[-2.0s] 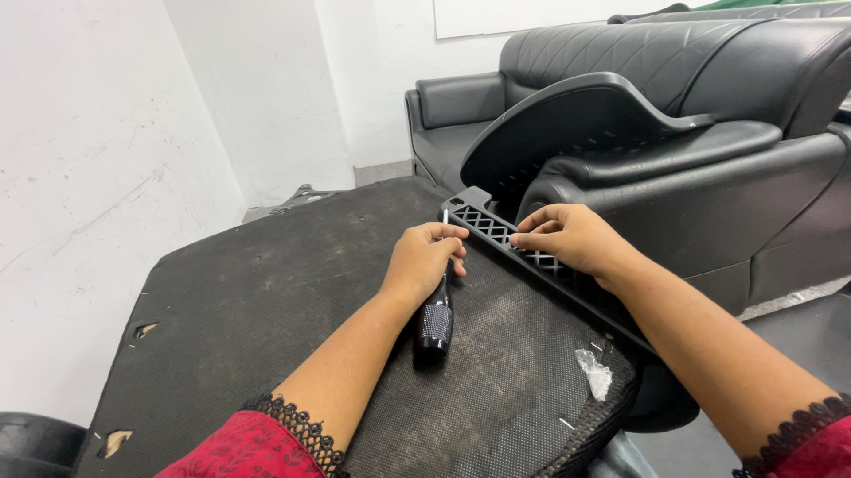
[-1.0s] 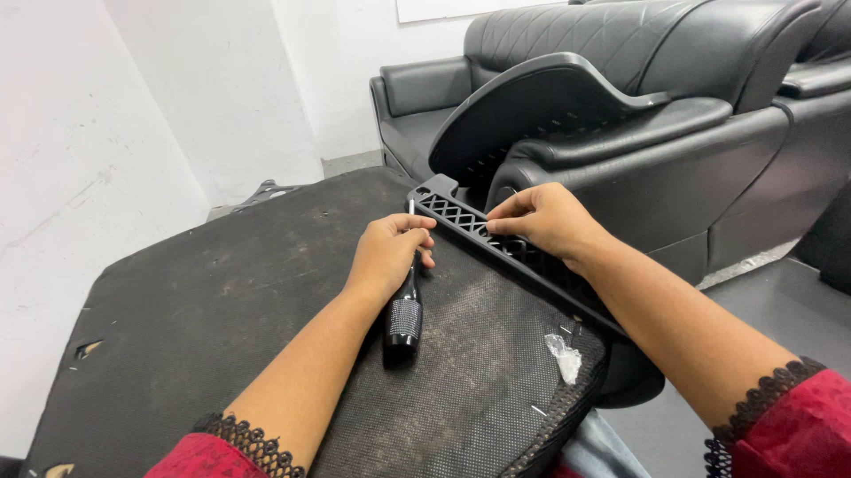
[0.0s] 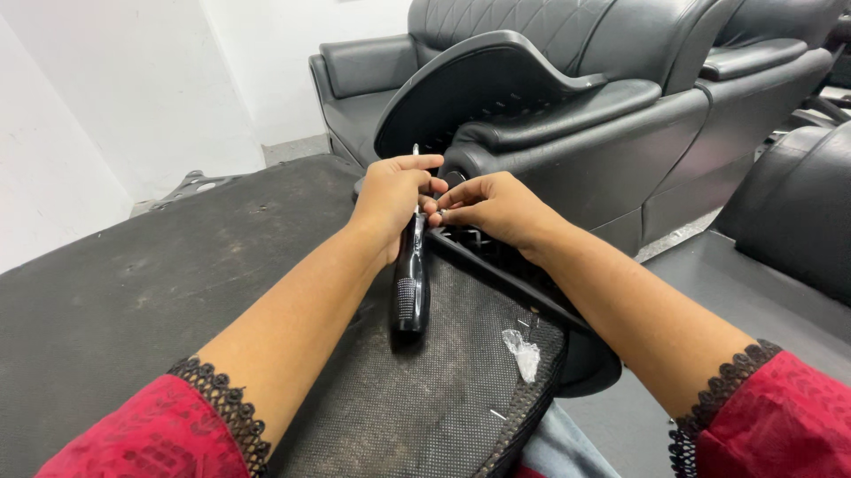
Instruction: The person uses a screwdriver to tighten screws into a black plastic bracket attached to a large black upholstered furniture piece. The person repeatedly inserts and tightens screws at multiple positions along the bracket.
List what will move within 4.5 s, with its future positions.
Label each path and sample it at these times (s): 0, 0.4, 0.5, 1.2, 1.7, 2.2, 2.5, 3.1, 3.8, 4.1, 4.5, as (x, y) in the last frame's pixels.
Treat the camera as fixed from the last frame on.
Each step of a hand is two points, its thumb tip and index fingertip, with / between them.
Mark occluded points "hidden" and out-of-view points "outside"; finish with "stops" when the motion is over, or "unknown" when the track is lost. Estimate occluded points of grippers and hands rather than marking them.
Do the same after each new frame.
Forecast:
black-handled screwdriver: (412, 252) (414, 261) (414, 264) (411, 268) stops
left hand: (421, 177)/(437, 159) (422, 189)/(434, 170) (424, 192)/(435, 172) (431, 196)/(438, 181) (431, 198)/(441, 187) stops
right hand: (442, 218)/(439, 209) (441, 216)/(447, 213) (442, 216)/(445, 214) (445, 215)/(456, 215) (445, 216)/(443, 212) (448, 215)/(456, 213) (449, 213)/(454, 211) (447, 212)/(450, 212) stops

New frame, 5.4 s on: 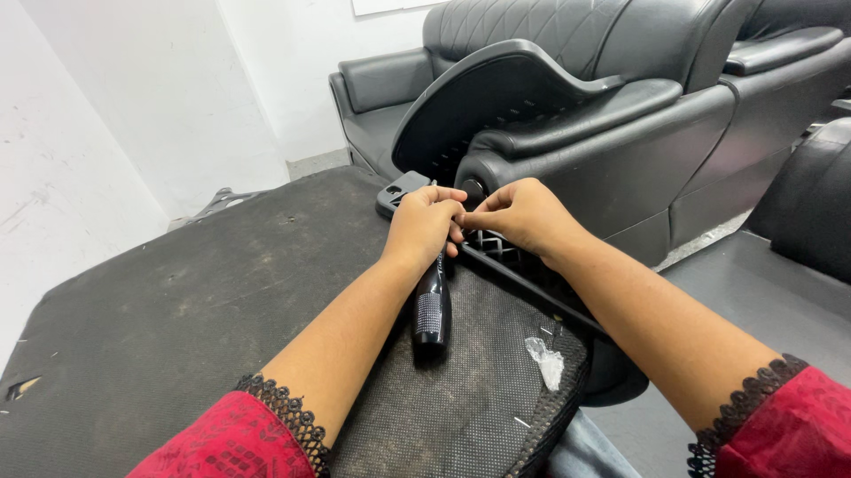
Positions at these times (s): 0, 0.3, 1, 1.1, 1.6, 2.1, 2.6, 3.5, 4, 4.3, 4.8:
black-handled screwdriver: (432, 279) (431, 279) (432, 278) (431, 278) (432, 279) (432, 278) (433, 278) (430, 280) (435, 278) (513, 264) (578, 262)
small metal screw: (459, 220) (462, 221) (458, 217) (457, 217) (459, 217) (459, 215) (466, 213) (473, 209) (530, 228) (579, 249) (667, 289)
left hand: (456, 209)/(466, 199) (456, 206)/(465, 199) (454, 200)/(460, 194) (454, 199)/(461, 194) (457, 201)/(463, 195) (456, 201)/(462, 196) (455, 201)/(463, 197) (466, 205)/(466, 202) (490, 201)/(491, 191) (554, 192)/(563, 174) (645, 208)/(643, 218)
right hand: (466, 222)/(476, 224) (468, 220)/(469, 216) (466, 219)/(468, 214) (464, 222)/(473, 220) (465, 222)/(473, 219) (467, 220)/(468, 215) (474, 213)/(470, 207) (482, 192)/(479, 193) (545, 211)/(538, 212) (600, 232)/(589, 234) (689, 283)/(688, 296)

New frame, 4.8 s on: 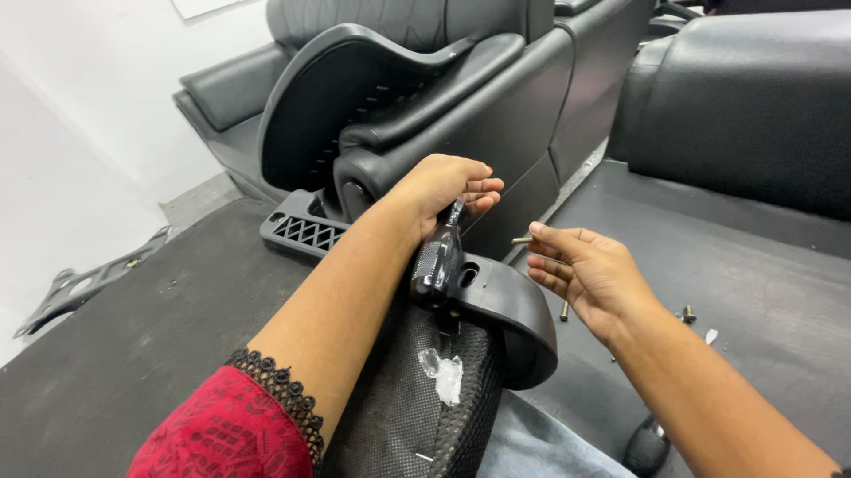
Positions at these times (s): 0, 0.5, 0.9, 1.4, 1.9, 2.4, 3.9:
black-handled screwdriver: (445, 239) (456, 240) (465, 239) (443, 236) (321, 220) (292, 236) (320, 259)
black plastic lattice armrest bracket: (407, 263) (407, 263) (407, 263) (407, 263) (407, 263) (319, 261) (342, 271)
small metal screw: (523, 240) (616, 277) (636, 295) hidden hidden hidden hidden
left hand: (484, 169)/(488, 177) (499, 177)/(499, 186) (501, 174)/(497, 185) (440, 149)/(446, 154) (285, 152)/(298, 157) (226, 216)/(222, 216) (275, 213)/(256, 211)
right hand: (537, 230)/(541, 240) (622, 280)/(627, 273) (644, 305)/(647, 293) (534, 237)/(535, 222) (329, 278)/(283, 212) (291, 277)/(272, 233) (354, 323)/(306, 260)

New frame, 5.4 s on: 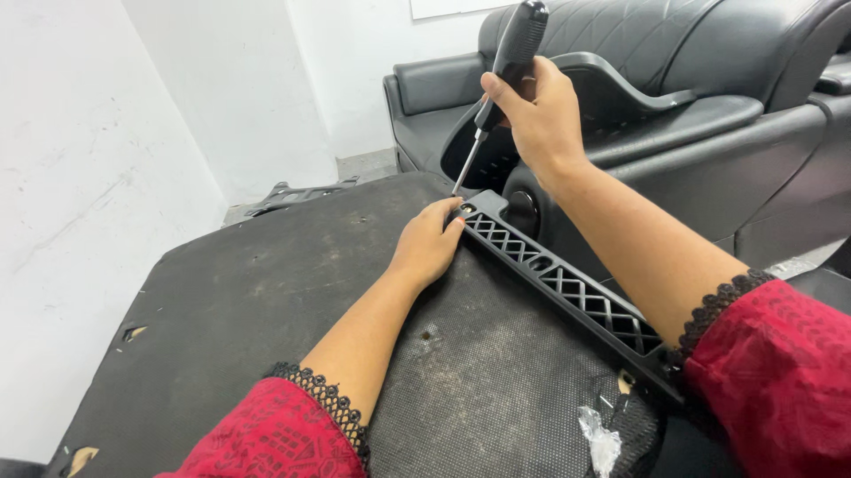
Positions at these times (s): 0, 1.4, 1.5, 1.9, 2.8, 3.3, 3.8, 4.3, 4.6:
black-handled screwdriver: (495, 98) (471, 105) (473, 104) (454, 105) (461, 107) (449, 107) (455, 106) stops
left hand: (460, 217)/(456, 196) (464, 244)/(470, 207) (460, 246)/(477, 215) (459, 250)/(485, 221) (463, 256)/(488, 225) (458, 257)/(485, 224) stops
right hand: (484, 78)/(496, 80) (458, 112)/(484, 5) (456, 120)/(473, 5) (444, 129)/(445, 9) (453, 112)/(454, 9) (429, 97)/(434, 16) (423, 50)/(443, 23) (433, 41)/(442, 24) (433, 35)/(440, 18)

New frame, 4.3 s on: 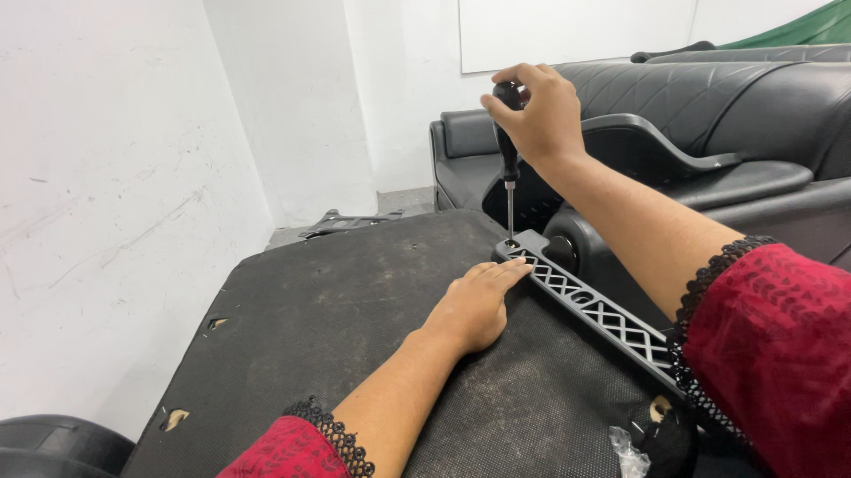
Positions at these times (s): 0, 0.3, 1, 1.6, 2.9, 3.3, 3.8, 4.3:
left hand: (492, 296)/(526, 265) (492, 296)/(526, 264) (493, 299)/(525, 265) (493, 309)/(548, 276) stops
right hand: (490, 100)/(499, 86) (491, 95)/(498, 81) (499, 96)/(502, 73) (507, 97)/(511, 69) (497, 96)/(496, 74) (486, 103)/(492, 88) (485, 104)/(501, 88) (517, 102)/(512, 81)

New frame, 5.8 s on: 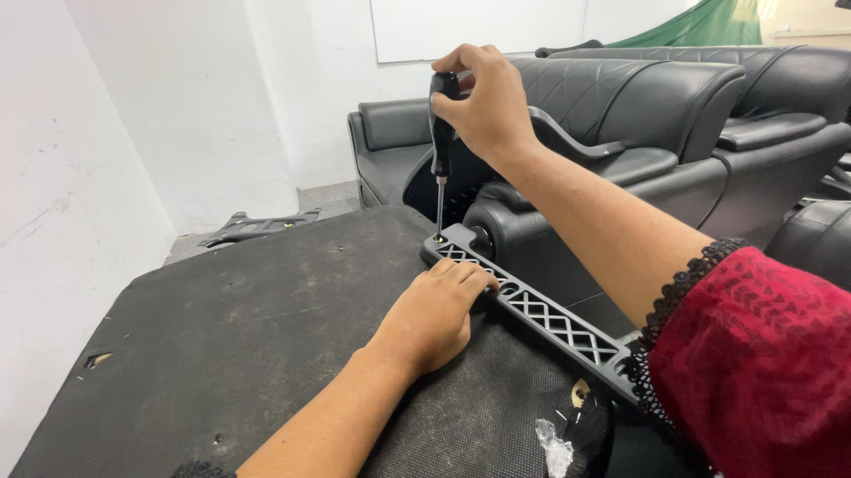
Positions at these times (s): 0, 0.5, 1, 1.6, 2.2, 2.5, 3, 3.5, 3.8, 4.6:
right hand: (435, 96)/(440, 74) (438, 100)/(443, 68) (424, 97)/(443, 77) (439, 92)/(437, 63) (457, 97)/(453, 66) (435, 96)/(449, 68) (451, 92)/(452, 60) (449, 113)/(461, 55) (432, 114)/(445, 63) (409, 86)/(427, 71)

